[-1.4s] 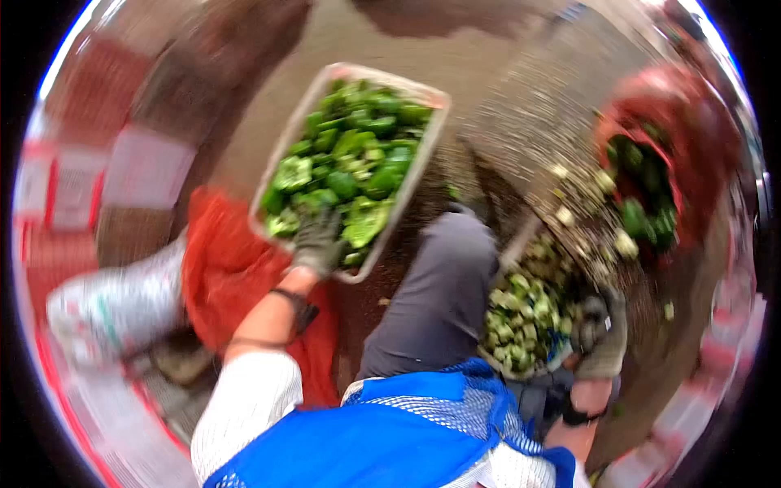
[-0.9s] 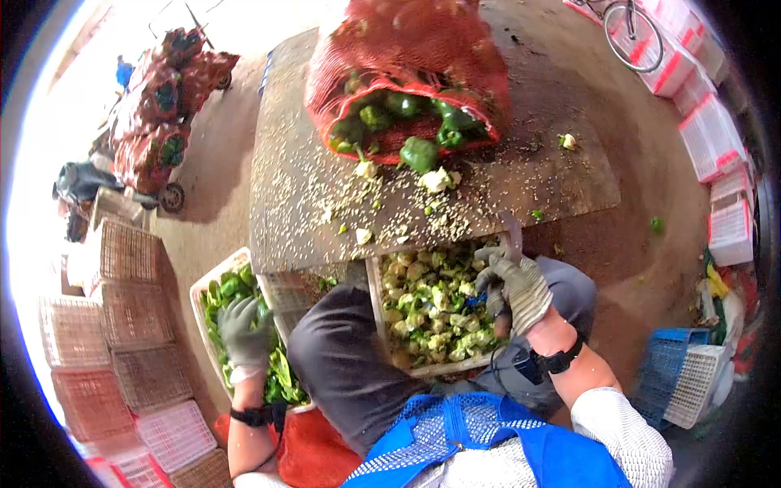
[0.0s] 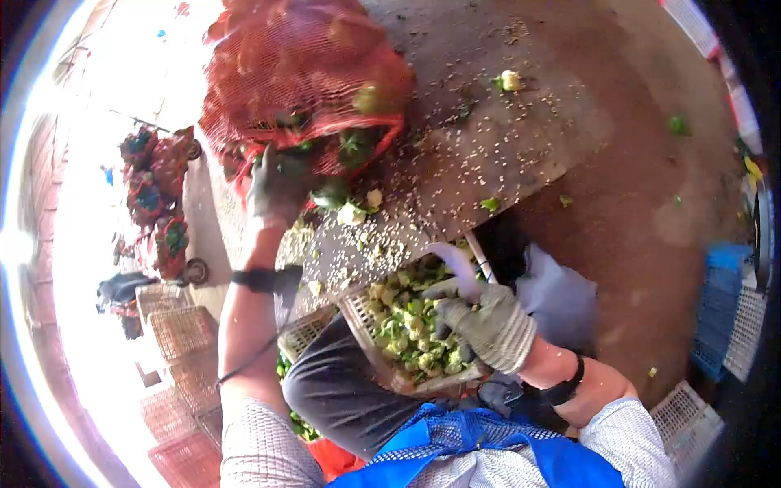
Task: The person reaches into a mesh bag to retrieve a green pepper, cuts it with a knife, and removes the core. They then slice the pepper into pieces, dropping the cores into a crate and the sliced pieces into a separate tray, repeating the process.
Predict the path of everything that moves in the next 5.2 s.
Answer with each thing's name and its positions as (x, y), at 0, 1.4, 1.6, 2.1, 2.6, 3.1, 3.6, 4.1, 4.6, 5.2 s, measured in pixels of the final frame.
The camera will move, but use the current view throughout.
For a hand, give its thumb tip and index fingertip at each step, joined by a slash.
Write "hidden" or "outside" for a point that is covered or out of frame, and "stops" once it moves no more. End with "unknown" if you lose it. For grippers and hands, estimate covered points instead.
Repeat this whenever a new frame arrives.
curved knife: (456, 265) (391, 286) (387, 301) (360, 312) (386, 320) (417, 337) (397, 323) hidden hidden hidden
large green bell pepper: (290, 165) (340, 309) (339, 308) (278, 276) (355, 330) (387, 351) (371, 357) (426, 378) (328, 358) (319, 329)
left hand: (307, 182)/(297, 152) (382, 327)/(316, 287) (376, 327)/(308, 286) (231, 290)/(255, 256) (372, 367)/(346, 290) (399, 394)/(379, 315) (345, 388)/(367, 344) (237, 440)/(216, 402) (278, 395)/(268, 392) (264, 391)/(258, 392)
right hand: (442, 306)/(429, 293) (388, 323)/(386, 284) (378, 326)/(377, 284) (377, 333)/(366, 304) (365, 372)/(361, 304) (400, 383)/(392, 326) (393, 396)/(385, 344) (392, 383)/(397, 341) (333, 375)/(343, 340) (335, 361)/(339, 330)

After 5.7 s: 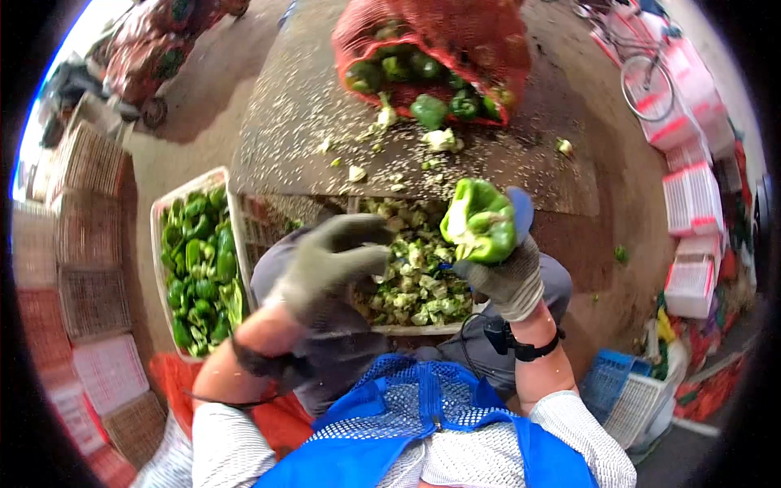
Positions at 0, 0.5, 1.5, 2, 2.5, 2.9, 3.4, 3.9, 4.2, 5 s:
curved knife: (521, 213) (481, 231) (482, 196) (506, 209) (502, 238) (548, 251) (531, 232) (471, 253) (414, 272) (514, 231)
large green bell pepper: (480, 222) (473, 208) (459, 233) (470, 235) (469, 273) (509, 282) (495, 256) (476, 240) (163, 261) hidden
left hand: (379, 248)/(383, 227) (491, 242)/(488, 215) (442, 273)/(463, 256) (450, 217)/(464, 201) (414, 202)/(418, 208) (414, 184)/(429, 200) (427, 199)/(453, 197) (455, 303)/(479, 278) (157, 287)/(153, 263) (215, 270)/(198, 256)
right hand: (456, 267)/(476, 209) (462, 247)/(488, 192) (467, 239)/(447, 202) (475, 247)/(482, 202) (470, 278)/(475, 228) (517, 286)/(512, 249) (494, 264)/(504, 217) (498, 251)/(464, 233) (406, 234)/(368, 228) (464, 226)/(447, 228)

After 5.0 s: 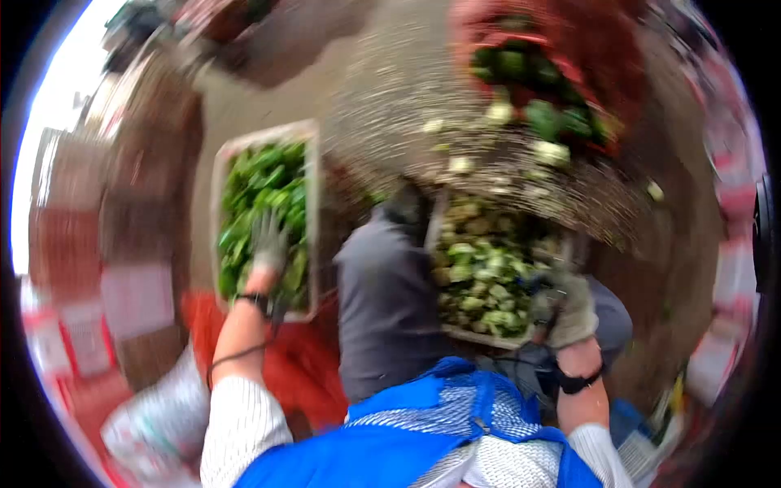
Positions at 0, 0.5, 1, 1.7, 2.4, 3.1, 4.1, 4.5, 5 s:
curved knife: (608, 280) (631, 271) (626, 272) (596, 305) (517, 278) (613, 278) (576, 233) (574, 240) hidden
green bell pepper: (544, 120) (544, 120) (575, 117) (598, 302) (563, 246) (558, 258) (571, 233) (559, 245) (599, 261)
left hand: (283, 226)/(268, 207) (487, 135)/(505, 104) (583, 124)/(570, 111) (585, 339)/(606, 263) (522, 202)/(556, 193) (562, 255)/(558, 241) (574, 223)/(569, 217) (555, 216)/(554, 217) (482, 119)/(491, 128)
right hand: (567, 260)/(547, 255) (617, 281)/(603, 273) (618, 287)/(615, 261) (580, 320)/(590, 288) (507, 299)/(504, 285) (578, 310)/(604, 251) (552, 255)/(583, 218) (550, 259)/(571, 229) (600, 258)/(594, 241)

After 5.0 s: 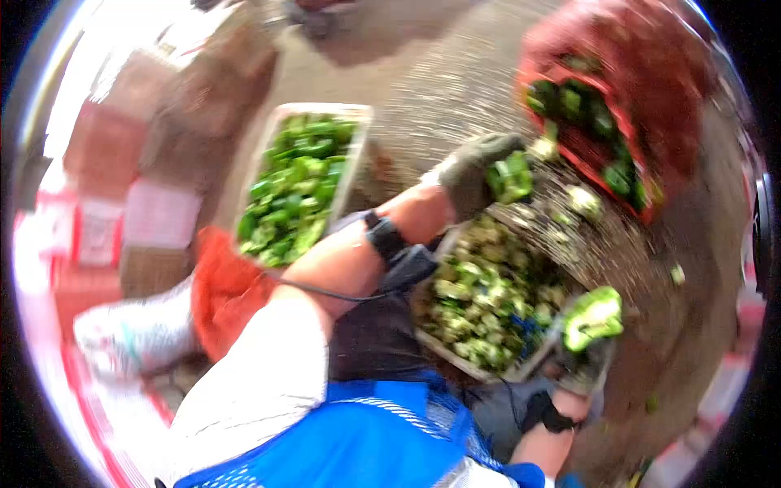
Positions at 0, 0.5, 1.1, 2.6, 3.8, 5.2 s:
green bell pepper: (592, 318) (589, 299) (524, 277) (579, 279) (557, 275) (265, 174)
left hand: (510, 136)/(518, 148) (260, 172)/(258, 168) (289, 152)/(288, 154) (547, 296)/(570, 279) (543, 276)/(547, 272) (264, 166)/(254, 155)
right hand: (595, 317)/(596, 297) (602, 311)/(583, 301) (523, 290)/(543, 259) (563, 287)/(597, 241) (550, 288)/(582, 242) (540, 285)/(528, 280)

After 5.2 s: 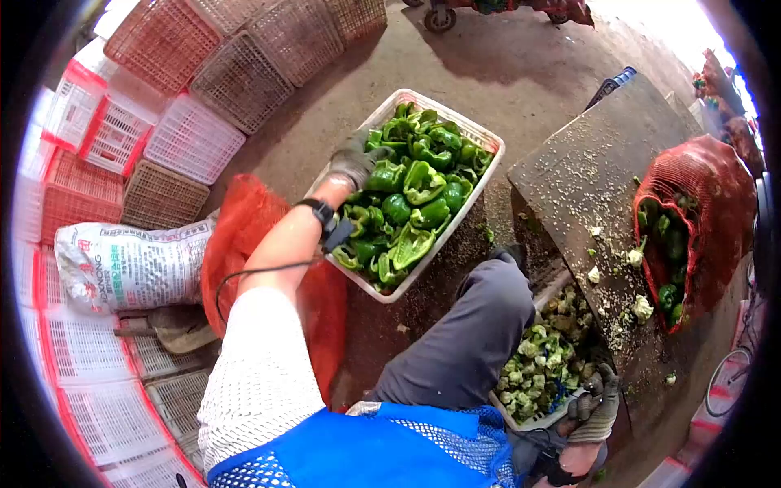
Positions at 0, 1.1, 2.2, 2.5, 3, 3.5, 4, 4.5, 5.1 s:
curved knife: hidden (621, 415) (634, 406) (634, 409) (629, 400) (647, 369) (671, 361) (663, 363) (659, 380)
green bell pepper: hidden hidden hidden hidden (654, 347) (675, 346) (659, 343) (655, 357) (644, 370)
left hand: (387, 157)/(373, 136) (341, 221)/(314, 204) (674, 278)/(680, 257) (655, 281)/(663, 276) (650, 370)/(664, 321) (669, 367)/(686, 317) (672, 315)/(667, 321) (657, 361)/(653, 341) (650, 370)/(644, 358)
right hand: (618, 374)/(603, 365) (644, 401)/(633, 385) (628, 411)/(634, 392) (627, 414)/(636, 394) (613, 406)/(627, 390) (637, 367)/(650, 355) (654, 360)/(675, 342) (649, 366)/(669, 346) (640, 379)/(644, 365)

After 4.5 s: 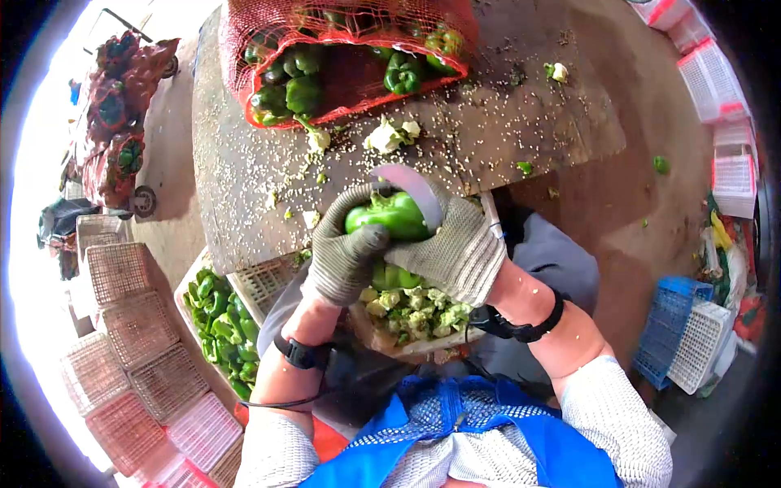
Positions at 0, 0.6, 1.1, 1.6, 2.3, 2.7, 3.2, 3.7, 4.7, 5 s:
curved knife: (417, 193) (457, 201) (414, 196) (345, 190) (325, 251) (319, 272) (188, 374) (192, 338) hidden hidden
green bell pepper: (388, 220) (413, 235) (383, 220) (309, 214) (379, 262) (319, 292) (197, 390) hidden hidden hidden
left hand: (384, 231)/(382, 192) (405, 240)/(401, 219) (262, 176)/(302, 168) (241, 231)/(295, 213) (279, 239)/(293, 228) (222, 369)/(225, 362) (204, 382)/(210, 378) (270, 355)/(252, 343) (343, 300)/(303, 276) (233, 409)/(229, 405)
right hand: (384, 254)/(386, 175) (418, 257)/(412, 225) (367, 237)/(373, 218) (302, 223)/(320, 212) (361, 271)/(386, 251) (312, 313)/(315, 265) (206, 400)/(191, 376) (209, 376)/(201, 349) (523, 174)/(506, 161) (455, 213)/(443, 193)

